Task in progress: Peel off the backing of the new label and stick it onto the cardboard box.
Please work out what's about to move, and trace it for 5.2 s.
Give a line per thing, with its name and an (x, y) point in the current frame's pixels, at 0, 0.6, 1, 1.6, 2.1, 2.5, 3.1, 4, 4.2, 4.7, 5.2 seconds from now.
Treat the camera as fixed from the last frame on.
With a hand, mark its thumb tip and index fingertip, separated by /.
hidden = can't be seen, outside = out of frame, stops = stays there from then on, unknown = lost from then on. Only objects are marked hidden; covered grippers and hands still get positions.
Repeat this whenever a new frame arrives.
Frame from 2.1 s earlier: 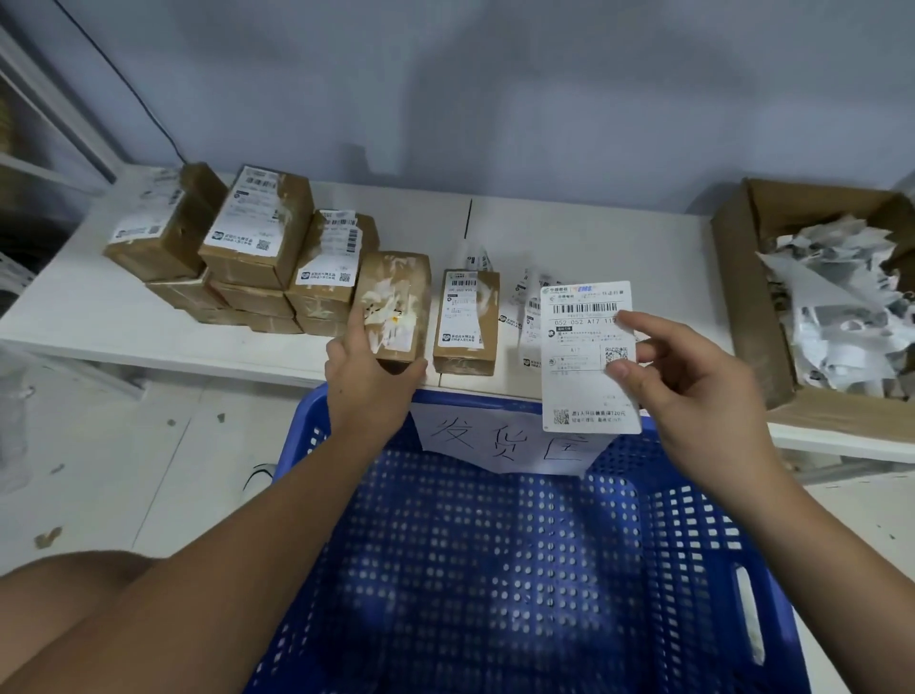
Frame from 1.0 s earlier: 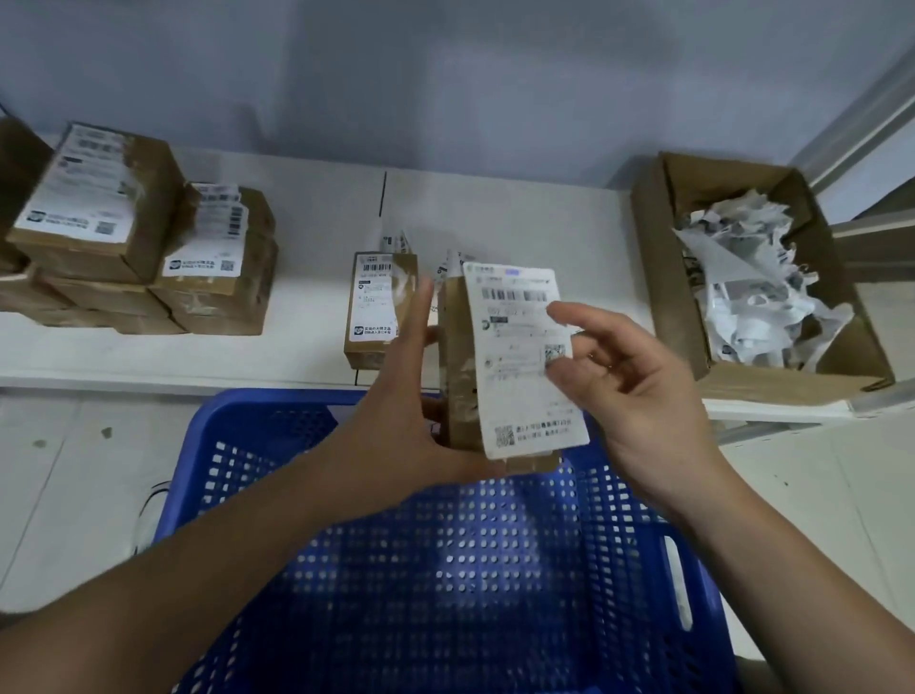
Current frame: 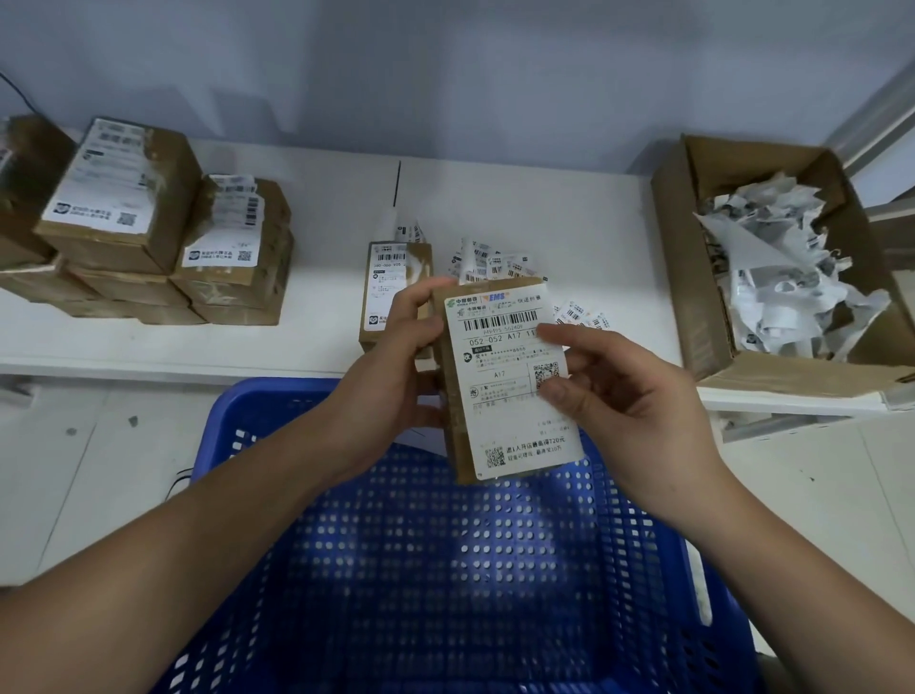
small brown cardboard box: (500, 379) (501, 382) (497, 381) (499, 384) (534, 451) (507, 416) (545, 361) (535, 358) (555, 390) (511, 357) (488, 400)
white shipping label with green logo: (513, 381) (510, 382) (509, 382) (506, 386) (537, 449) (511, 418) (546, 357) (536, 355) (556, 387) (511, 355) (489, 397)
left hand: (440, 313)/(471, 289) (444, 317)/(473, 292) (453, 319)/(470, 292) (464, 327)/(474, 289) (498, 371)/(524, 337) (471, 333)/(480, 325) (530, 433)/(504, 294) (519, 431)/(495, 288) (532, 458)/(515, 306) (510, 403)/(447, 262) (402, 284)/(461, 308)
right hand: (543, 389)/(541, 337) (540, 391)/(537, 337) (539, 390)/(534, 340) (545, 367)/(579, 309) (556, 350)/(553, 353) (506, 405)/(528, 310) (545, 377)/(580, 289) (561, 432)/(593, 262) (598, 319)/(607, 320) (519, 439)/(553, 278) (517, 480)/(525, 310)

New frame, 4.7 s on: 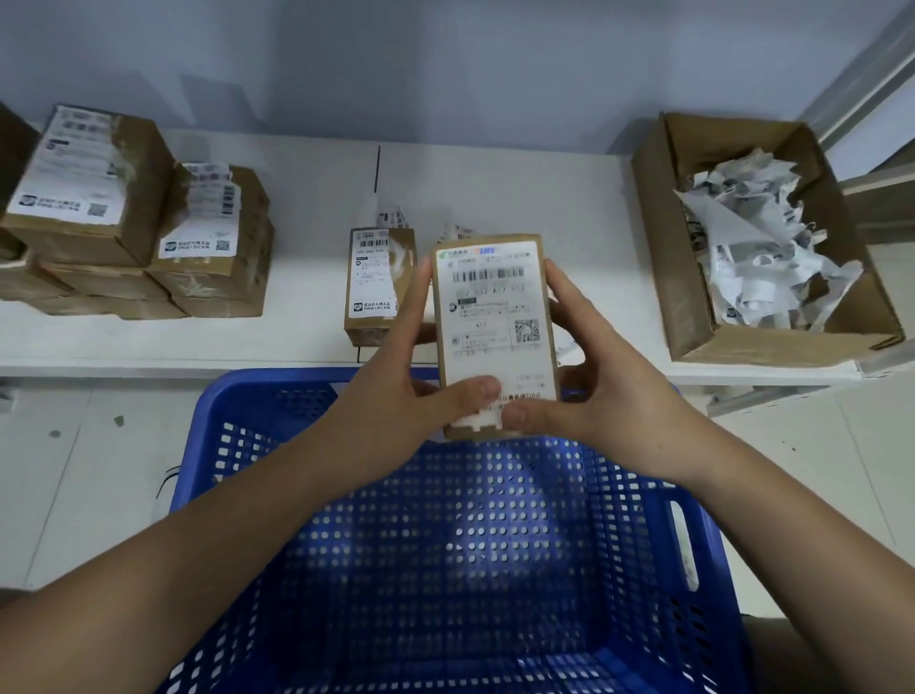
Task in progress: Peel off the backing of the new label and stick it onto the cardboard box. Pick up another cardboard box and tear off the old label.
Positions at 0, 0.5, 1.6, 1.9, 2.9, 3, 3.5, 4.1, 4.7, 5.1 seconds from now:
small brown cardboard box: (495, 336) (475, 380) (402, 396) (318, 373) (315, 292) stops
white shipping label with green logo: (495, 333) (476, 375) (394, 392) (302, 370) (311, 282) stops
small brown cardboard box with handwriting: (380, 285) (380, 285) (380, 285) (380, 285) (370, 283) (371, 284) (415, 338) (484, 357) (495, 314) (491, 306)
torn old shipping label: (372, 273) (372, 273) (372, 273) (372, 273) (355, 266) (357, 268) (411, 336) (487, 357) (512, 312) (513, 299)
left hand: (495, 380)/(427, 242) (383, 266)/(443, 288) (463, 463)/(340, 333) (363, 436)/(229, 330) (325, 306)/(290, 275) (319, 321)/(286, 284) (393, 434)/(357, 311) (480, 409)/(427, 297) (500, 419)/(468, 261) (499, 416)/(471, 261)
right hand: (505, 415)/(533, 255) (504, 455)/(507, 287) (438, 531)/(441, 382) (410, 569)/(411, 440) (334, 300)/(378, 253) (333, 305)/(381, 257) (407, 406)/(455, 285) (491, 445)/(495, 333) (513, 402)/(523, 311) (511, 395)/(511, 371)

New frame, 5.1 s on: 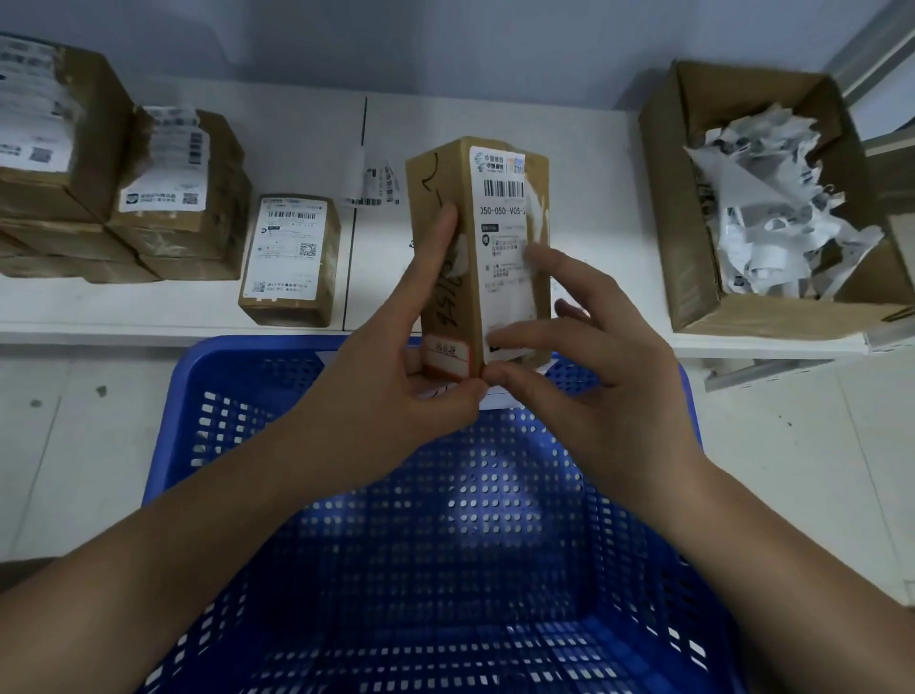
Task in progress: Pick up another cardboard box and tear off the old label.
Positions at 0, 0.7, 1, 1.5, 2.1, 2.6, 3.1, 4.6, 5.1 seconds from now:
small brown cardboard box with handwriting: (479, 260) (470, 270) (478, 273) (466, 302) (467, 302) (463, 305) (468, 307) (473, 342) (508, 330)
torn old shipping label: (503, 250) (487, 256) (484, 250) (471, 277) (464, 270) (467, 275) (473, 266) (522, 278) (601, 246)
left hand: (487, 385)/(458, 211) (474, 382)/(439, 216) (483, 381)/(438, 223) (469, 365)/(430, 227) (460, 360)/(420, 218) (457, 358)/(423, 215) (450, 350)/(414, 223) (472, 360)/(427, 240) (506, 339)/(451, 227)
right hand: (501, 363)/(502, 337) (517, 347)/(512, 342) (505, 349)/(508, 338) (506, 358)/(511, 366) (497, 367)/(507, 343) (529, 347)/(524, 345) (527, 339)/(525, 319) (603, 311)/(588, 309) (655, 313)/(649, 316)

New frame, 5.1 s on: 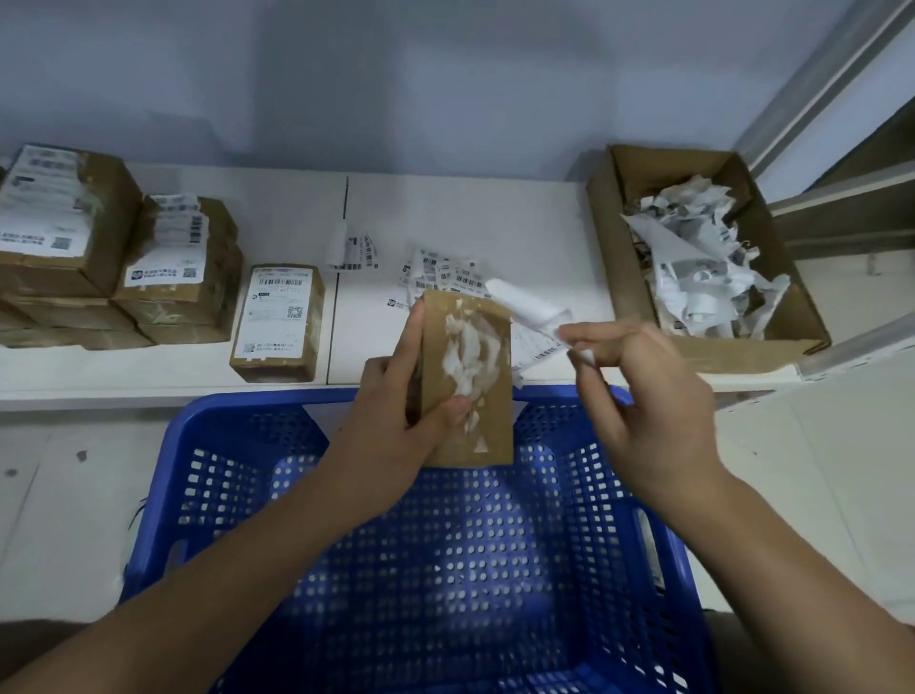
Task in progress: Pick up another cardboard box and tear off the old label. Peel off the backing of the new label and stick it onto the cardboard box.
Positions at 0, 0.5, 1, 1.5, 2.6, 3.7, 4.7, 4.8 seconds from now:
small brown cardboard box with handwriting: (465, 378) (516, 396) (510, 395) (498, 385) (377, 328) (364, 309) stops
torn old shipping label: (530, 309) (686, 279) (666, 291) (666, 289) hidden hidden hidden hidden
white shipping label with black logo: hidden hidden hidden hidden (519, 335) (536, 320) (547, 330) (546, 332)
white barcode shipping label: hidden hidden hidden hidden (489, 356) (503, 356) (481, 305) (473, 291)
left hand: (468, 385)/(417, 293) (517, 416)/(476, 309) (509, 411)/(474, 317) (500, 401)/(459, 308) (331, 403)/(321, 359) (466, 405)/(461, 379) (480, 323)/(487, 322) (483, 325)/(471, 309)
right hand: (587, 357)/(583, 361) (710, 297)/(711, 297) (673, 308)/(666, 313) (656, 321)/(663, 283) (356, 364)/(392, 300) (537, 351)/(530, 338) (542, 370)/(538, 366) (555, 367)/(552, 366)

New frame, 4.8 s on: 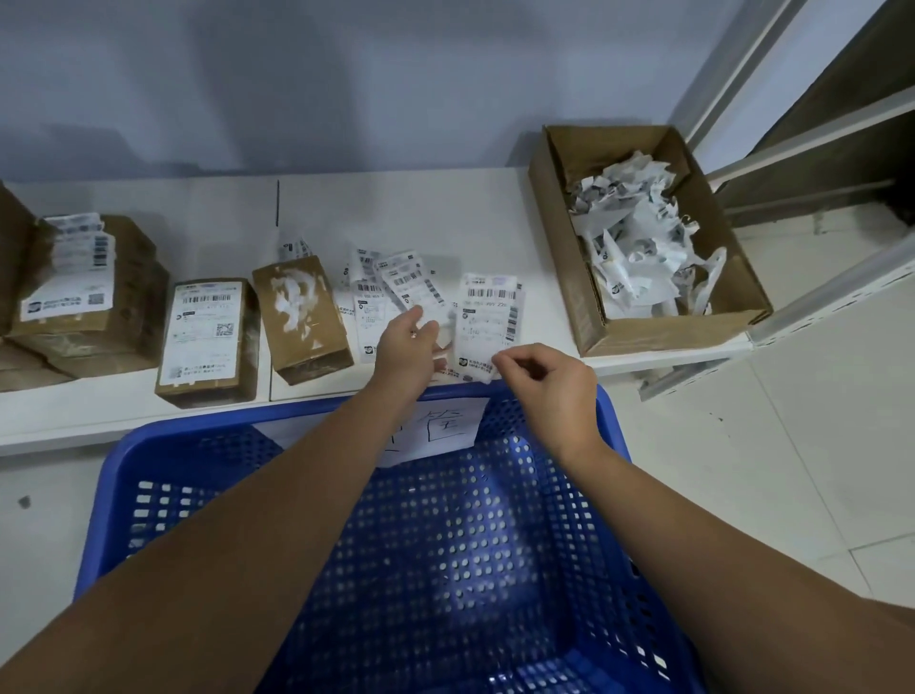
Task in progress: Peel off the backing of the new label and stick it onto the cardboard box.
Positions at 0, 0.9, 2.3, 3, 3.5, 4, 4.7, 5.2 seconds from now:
white shipping label with black logo: (486, 326) (399, 453) (387, 386) (432, 362) (407, 369) (443, 402) (636, 351) (703, 402)
white label backing sheet: hidden hidden hidden hidden (403, 436) (406, 415) (399, 341) (638, 196)
left hand: (428, 323)/(416, 308) (381, 512)/(393, 464) (381, 468)/(374, 395) (395, 452)/(396, 405) (395, 445)/(378, 423) (364, 443)/(402, 395) (370, 388)/(406, 349) (598, 258)/(622, 219)
right hand: (501, 360)/(499, 360) (431, 511)/(432, 463) (391, 461)/(389, 438) (412, 437)/(407, 433) (425, 426)/(417, 424) (475, 378)/(475, 384) (689, 338)/(694, 347) (727, 378)/(733, 390)

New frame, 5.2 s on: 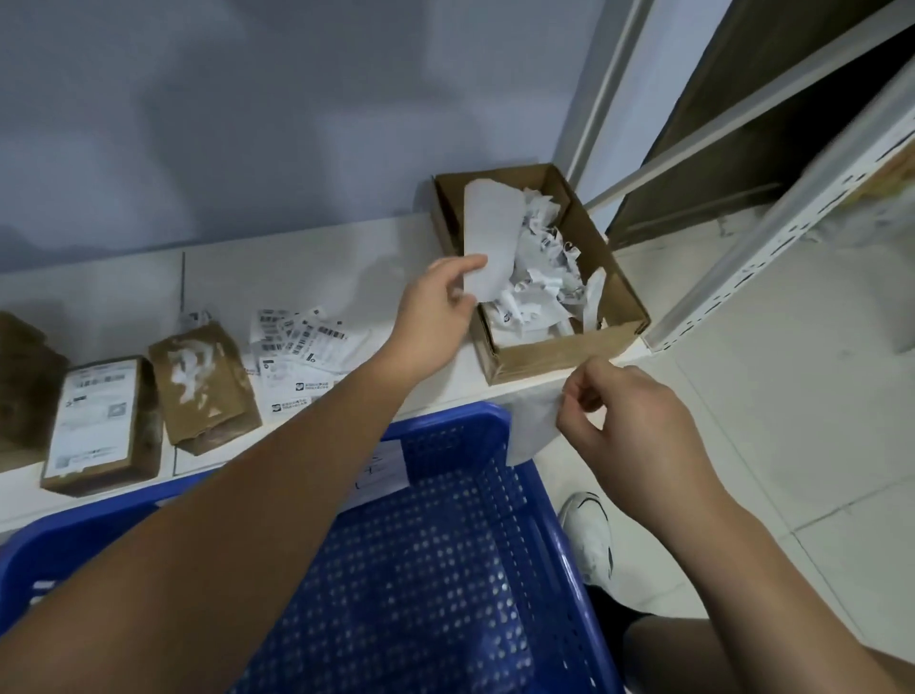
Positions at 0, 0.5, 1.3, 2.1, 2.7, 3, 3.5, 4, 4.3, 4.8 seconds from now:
small brown cardboard box with handwriting: (203, 386) (203, 386) (203, 386) (203, 386) (203, 386) (203, 386) (203, 386) (199, 383) (206, 373) (197, 474)
white shipping label with black logo: (533, 425) (529, 422) (303, 431) (256, 475) (220, 456) (257, 472) (278, 472) (327, 471) (341, 464) (262, 474)
white label backing sheet: (492, 238) (494, 285) (475, 294) stops
left hand: (462, 297)/(480, 259) (502, 319)/(502, 289) (239, 489)/(268, 418) (227, 492)/(262, 470) (185, 497)/(176, 431) (215, 492)/(211, 446) (217, 499)/(244, 481) (238, 406)/(188, 373) (245, 392)/(186, 372) (211, 551)/(109, 448)
right hand: (568, 397)/(573, 408) (562, 392)/(567, 401) (312, 464)/(321, 464) (270, 517)/(271, 522) (250, 475)/(249, 457) (278, 467)/(263, 421) (294, 472)/(274, 410) (328, 482)/(317, 405) (340, 472)/(329, 397) (267, 485)/(264, 407)

